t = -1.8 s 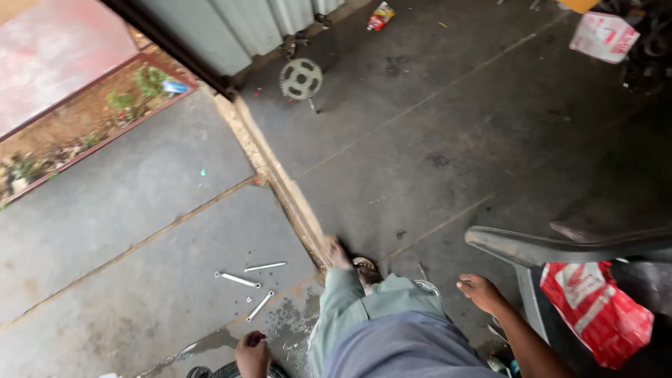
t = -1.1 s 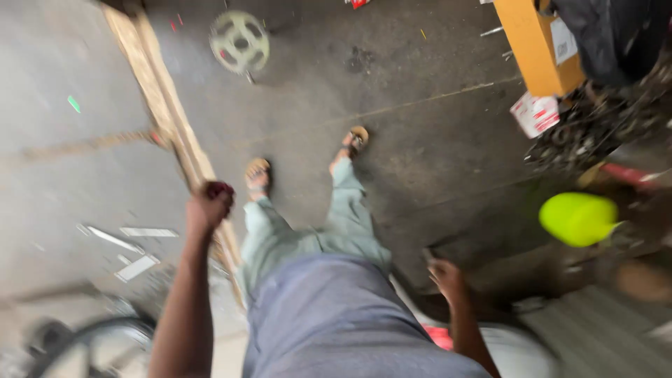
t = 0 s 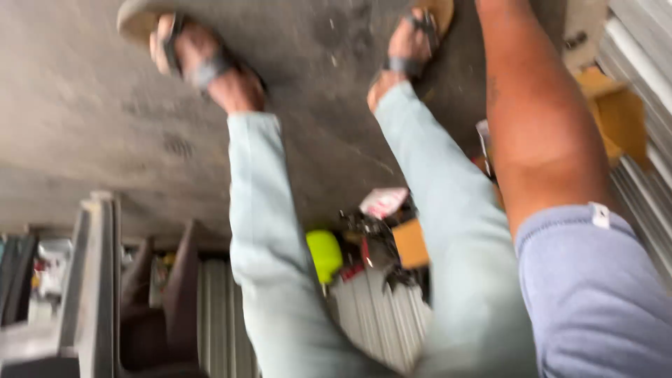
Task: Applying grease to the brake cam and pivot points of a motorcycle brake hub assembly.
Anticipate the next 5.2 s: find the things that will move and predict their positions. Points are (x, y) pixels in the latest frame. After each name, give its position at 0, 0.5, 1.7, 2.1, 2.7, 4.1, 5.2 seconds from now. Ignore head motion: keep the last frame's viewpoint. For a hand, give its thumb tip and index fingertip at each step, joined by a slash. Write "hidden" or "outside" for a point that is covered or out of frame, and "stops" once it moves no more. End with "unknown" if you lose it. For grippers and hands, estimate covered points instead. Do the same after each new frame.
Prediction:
red and yellow grease pouch: (442, 20) (418, 40) hidden hidden hidden hidden hidden
right hand: (453, 38)/(473, 23) (433, 63)/(466, 51) unknown

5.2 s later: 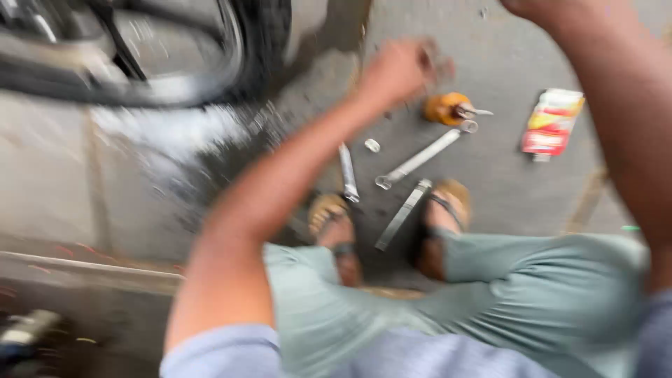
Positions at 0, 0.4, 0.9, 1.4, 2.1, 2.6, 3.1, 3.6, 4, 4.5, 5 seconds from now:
maroon cleaning rag: hidden outside (458, 185) (449, 192) stops
round metal brake hub assembly: hidden outside outside outside outside outside outside (294, 52) (279, 33) (241, 34) (204, 57)
left hand: (454, 70)/(426, 65) (448, 84)/(450, 94) (320, 110)/(318, 98) (335, 130)/(304, 91) (285, 107)/(267, 85) (276, 97)/(260, 79) (269, 83)/(248, 60) (195, 43)/(292, 66) (223, 40)/(255, 48) (253, 67)/(253, 40) (228, 62)/(258, 46)
right hand: (460, 9)/(473, 6) outside (465, 189)/(469, 183) outside outside outside outside outside/(317, 19) outside/(302, 4) outside/(339, 3) outside/(326, 9)

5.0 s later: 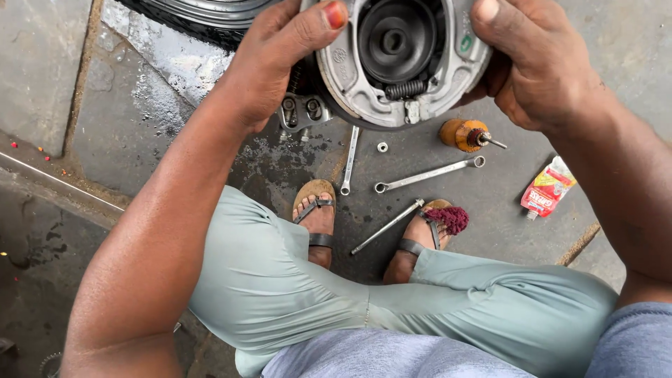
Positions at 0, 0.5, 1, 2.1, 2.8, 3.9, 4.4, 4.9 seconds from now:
maroon cleaning rag: (447, 218) (447, 218) (447, 218) (447, 218) outside (429, 30) (407, 36) (444, 26)
round metal brake hub assembly: (395, 44) (403, 44) (413, 34) (392, 21) (387, 26) (372, 35) (360, 43) (373, 48)
left hand: (330, 25)/(349, 12) (317, 35)/outside outside/(358, 24) (352, 106)/outside (360, 83)/(326, 8) (351, 82)/outside (350, 85)/outside (347, 87)/outside
right hand: (496, 1)/(446, 6) (514, 2)/outside outside (473, 212)/(454, 194) (454, 15)/outside (406, 50)/(418, 16) (417, 39)/(425, 19) (470, 26)/(455, 22)

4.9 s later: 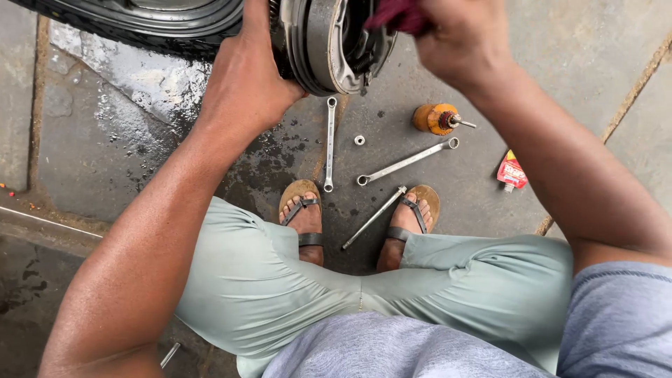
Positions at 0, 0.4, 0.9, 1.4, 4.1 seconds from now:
maroon cleaning rag: (397, 15) (405, 28) (390, 45) (376, 61) (355, 39)
round metal brake hub assembly: (332, 42) (326, 42) (323, 57) (316, 56) (317, 53)
left hand: (312, 83)/outside (300, 76)/outside (293, 79)/(272, 40) (298, 79)/(273, 27) (300, 79)/(266, 18)
right hand: (423, 12)/(407, 9) (408, 50)/(401, 33) (411, 64)/(412, 42) (371, 84)/(373, 65) (389, 49)/(380, 46)

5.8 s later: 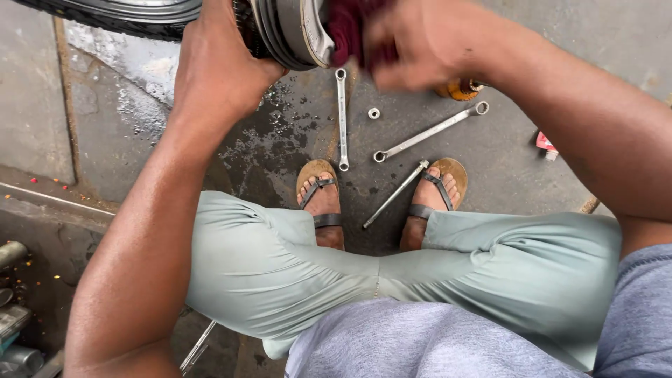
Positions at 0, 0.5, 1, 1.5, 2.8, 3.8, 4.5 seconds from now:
maroon cleaning rag: hidden hidden (454, 19) (453, 45) (384, 88) outside (447, 59)
round metal brake hub assembly: (294, 31) (344, 1) outside outside (335, 13) (332, 2) outside
left hand: (285, 60)/outside (308, 84)/(303, 25) (276, 68)/outside (269, 30)/outside (293, 74)/outside (285, 76)/(277, 22) (315, 147)/(295, 3)

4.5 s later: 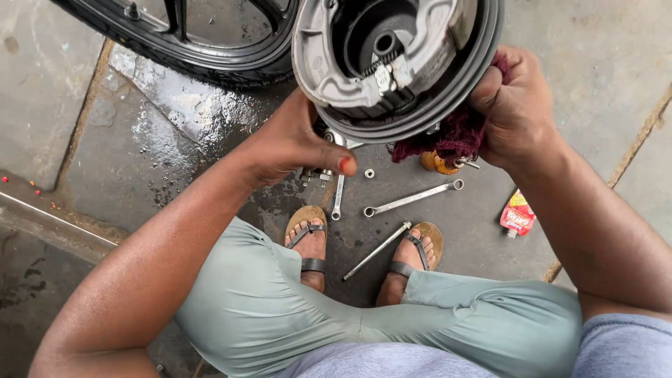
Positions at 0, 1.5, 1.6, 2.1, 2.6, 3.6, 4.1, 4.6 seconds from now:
maroon cleaning rag: (454, 131) (463, 161) (491, 161) (456, 218) (419, 203) (469, 180) (471, 189) (468, 183)
round metal brake hub assembly: (395, 55) (426, 42) (435, 43) (448, 43) (459, 47) (521, 14) (557, 4) outside
left hand: (355, 173)/(350, 74) outside outside/(445, 7) outside outside outside outside outside
right hand: (446, 80)/(445, 74) (426, 171)/(417, 140) (442, 181)/(431, 146) (545, 219)/(479, 157) (492, 191)/(462, 164) (501, 166)/(517, 156) (521, 182)/(531, 167) (500, 172)/(527, 162)

